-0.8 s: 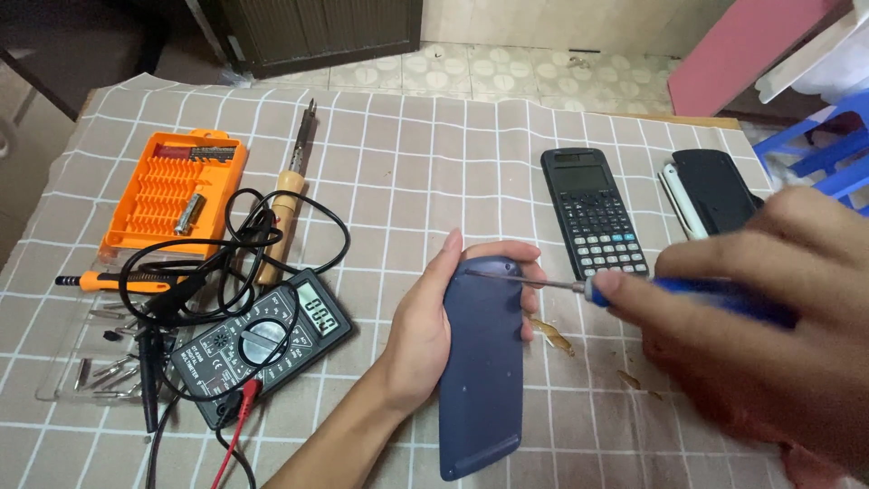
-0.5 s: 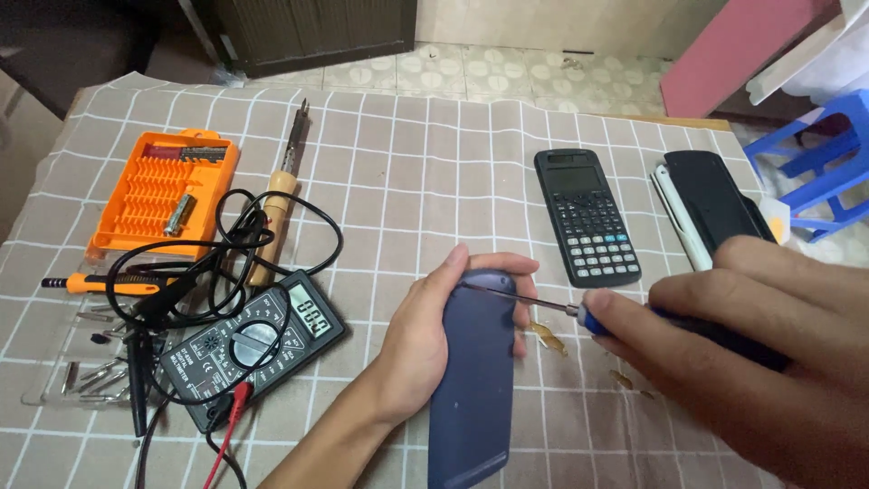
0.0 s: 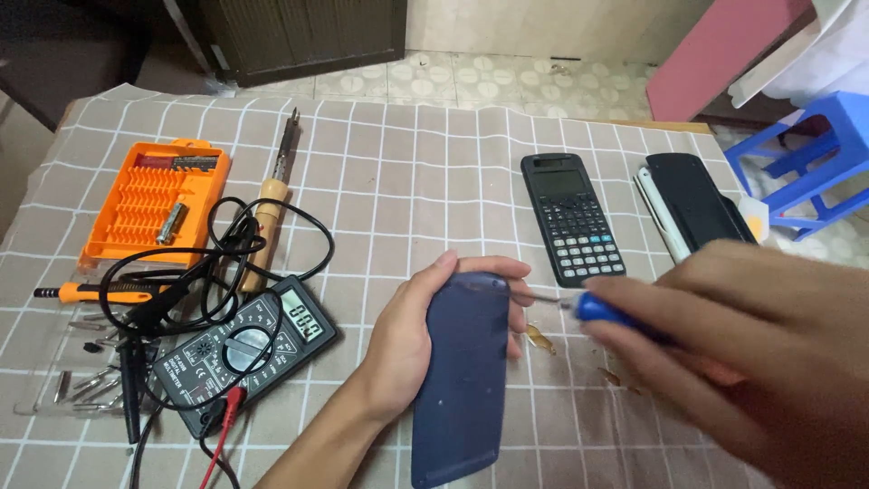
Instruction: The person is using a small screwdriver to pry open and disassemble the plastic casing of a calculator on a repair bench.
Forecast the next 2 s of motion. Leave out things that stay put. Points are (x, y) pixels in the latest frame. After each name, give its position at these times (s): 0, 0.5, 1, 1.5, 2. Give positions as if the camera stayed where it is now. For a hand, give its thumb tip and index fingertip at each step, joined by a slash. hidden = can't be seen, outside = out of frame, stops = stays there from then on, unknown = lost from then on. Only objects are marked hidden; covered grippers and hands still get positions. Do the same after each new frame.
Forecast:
blue-handled screwdriver: (604, 310) (641, 305) (638, 307) (623, 330) (616, 323)
left hand: (450, 252)/(529, 275) (443, 249)/(521, 278) (445, 250)/(521, 279) (461, 265)/(517, 286) (458, 270)/(508, 284)
right hand: (608, 345)/(587, 285) (643, 340)/(627, 289) (641, 347)/(624, 291) (627, 361)/(609, 308) (607, 343)/(616, 308)

